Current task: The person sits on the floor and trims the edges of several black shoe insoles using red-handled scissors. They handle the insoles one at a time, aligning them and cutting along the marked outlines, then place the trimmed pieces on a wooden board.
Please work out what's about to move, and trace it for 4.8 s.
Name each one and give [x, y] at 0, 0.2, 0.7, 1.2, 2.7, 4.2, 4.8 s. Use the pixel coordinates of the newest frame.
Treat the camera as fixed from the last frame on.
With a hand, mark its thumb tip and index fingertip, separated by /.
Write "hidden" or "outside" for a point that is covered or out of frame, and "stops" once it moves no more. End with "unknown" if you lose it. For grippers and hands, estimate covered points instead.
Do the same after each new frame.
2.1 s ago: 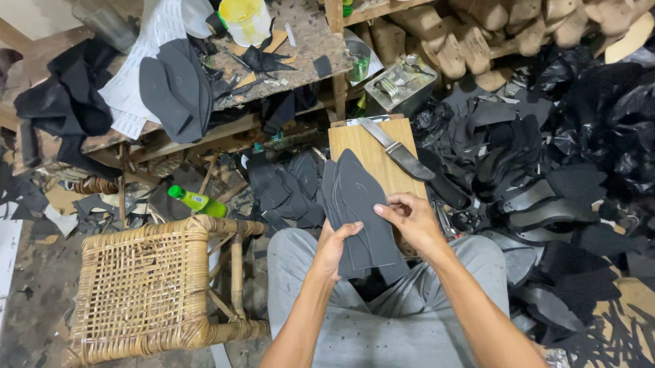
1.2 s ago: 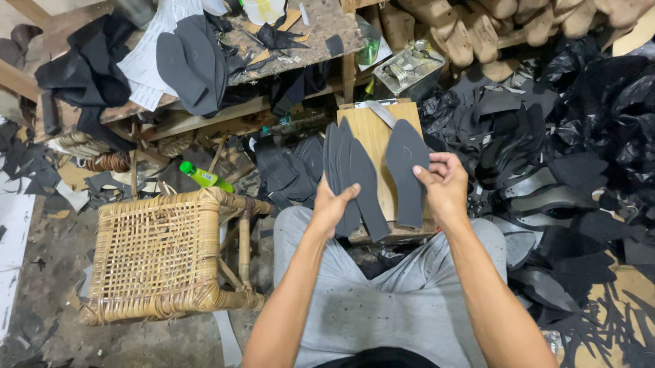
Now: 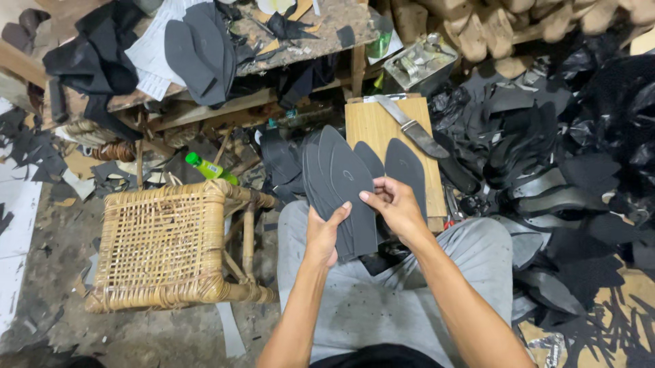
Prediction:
black insole: [349, 188] [377, 183] [364, 189] hidden [373, 190] stops
black insole: hidden [345, 181] [315, 187] [340, 201] [154, 236] [154, 236] hidden
stack of black insoles: [330, 194] [331, 200] [300, 213] [299, 226] [308, 210] [283, 220] [173, 241]
left hand: [347, 206]/[336, 188] [344, 201]/[345, 186] [312, 219]/[310, 199] [288, 238]/[298, 220] [290, 228]/[286, 211] [238, 256]/[276, 231] [278, 256]/[291, 239]
right hand: [364, 194]/[367, 187] [387, 182]/[389, 174] [377, 186]/[375, 178] [344, 205]/[342, 194] [319, 209]/[318, 194] [271, 239]/[274, 210] [276, 253]/[267, 236]

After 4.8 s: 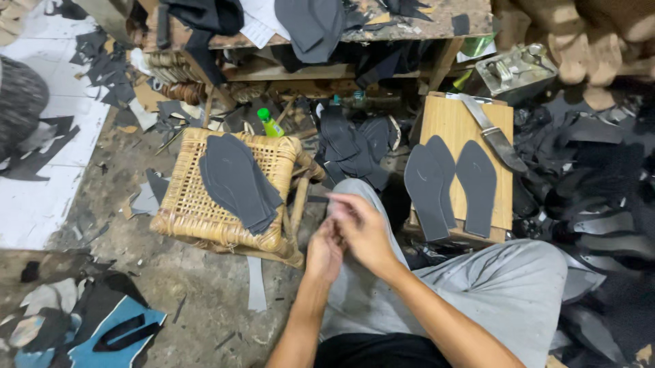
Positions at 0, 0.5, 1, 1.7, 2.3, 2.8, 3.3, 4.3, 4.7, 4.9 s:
left hand: [327, 221]/[339, 211] [355, 158]/[354, 148] [367, 156]/[363, 149] [357, 147]/[355, 148] [369, 135]/[364, 137] [344, 144]/[328, 154] [359, 142]/[325, 141] [410, 160]/[415, 151] [412, 160]/[414, 154] [405, 160]/[413, 159]
right hand: [339, 214]/[335, 198] [499, 214]/[501, 205] [489, 187]/[489, 177] [487, 186]/[485, 178] [487, 185]/[484, 176] [489, 186]/[485, 177] [492, 185]/[491, 174] [498, 184]/[500, 175] [493, 194]/[500, 182] [480, 210]/[499, 194]

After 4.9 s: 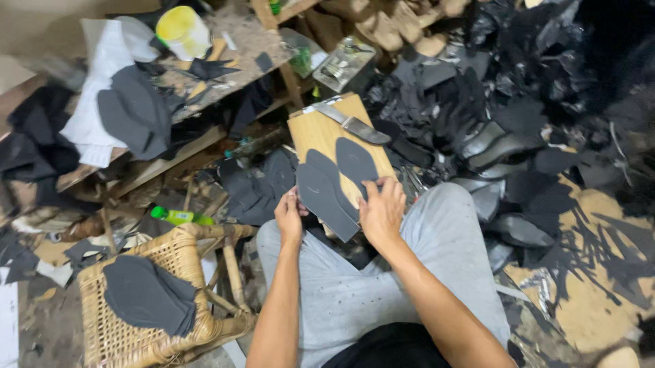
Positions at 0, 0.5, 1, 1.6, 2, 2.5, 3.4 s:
black insole: [356, 166] [367, 171] [377, 158] [363, 168] stops
black insole: [322, 200] [325, 192] [337, 185] stops
left hand: [292, 190]/[300, 184] [313, 190]/[311, 186] [315, 199]/[307, 188] [318, 212]/[318, 202] [320, 211]/[320, 202] [321, 211]/[322, 203] [324, 212]/[324, 210]
right hand: [360, 202]/[365, 181] [371, 207]/[380, 183] [389, 185]/[389, 168] [417, 185]/[425, 164] [435, 203]/[461, 177] [437, 192]/[467, 167] [441, 175]/[469, 168]

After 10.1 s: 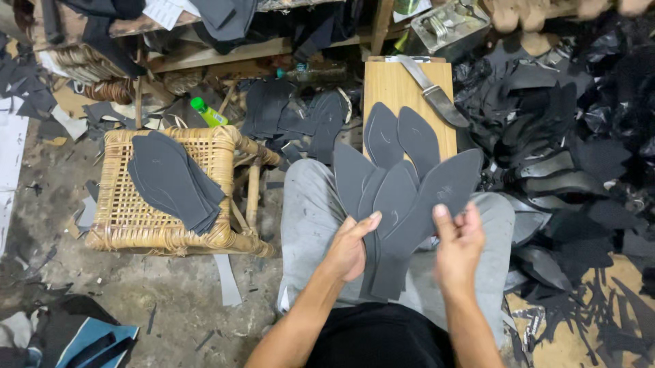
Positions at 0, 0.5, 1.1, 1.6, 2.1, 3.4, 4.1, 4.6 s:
bunch of black insoles: [399, 213] [393, 201] [461, 141] [394, 167] [381, 175] [384, 170] [386, 162] [304, 165]
black insole: [353, 184] [333, 170] [302, 168] [308, 163] [322, 163] [352, 141] [421, 157] [421, 157]
left hand: [372, 215]/[374, 212] [378, 211]/[375, 186] [358, 199]/[351, 182] [337, 189]/[347, 178] [330, 181]/[340, 177] [351, 164]/[363, 160] [387, 210]/[388, 195] [308, 180]/[288, 160]
right hand: [436, 208]/[445, 191] [426, 212]/[429, 200] [484, 145]/[482, 152] [406, 164]/[401, 167] [399, 178]/[402, 188] [406, 171]/[404, 176] [403, 172]/[398, 175] [454, 216]/[446, 214]

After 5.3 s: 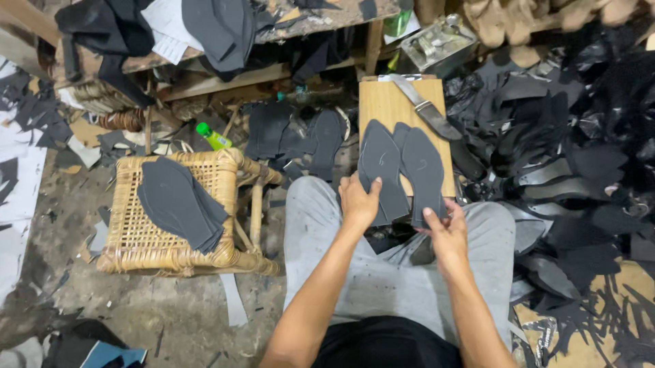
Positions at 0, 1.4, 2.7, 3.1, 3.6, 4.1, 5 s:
black insole: [423, 174] [435, 128] [429, 158] [419, 161] [417, 174] stops
black insole: [381, 169] [370, 135] [367, 153] [370, 155] [366, 159] stops
left hand: [378, 182]/[357, 171] [368, 164]/[346, 123] [384, 167]/[357, 148] [362, 176]/[345, 157] [326, 194]/[313, 174] [324, 185]/[313, 173] [326, 183]/[316, 173]
right hand: [430, 211]/[441, 199] [434, 165]/[445, 155] [430, 186]/[449, 168] [421, 193]/[442, 170] [470, 239]/[510, 224] [498, 218]/[516, 212] [533, 165]/[555, 162]

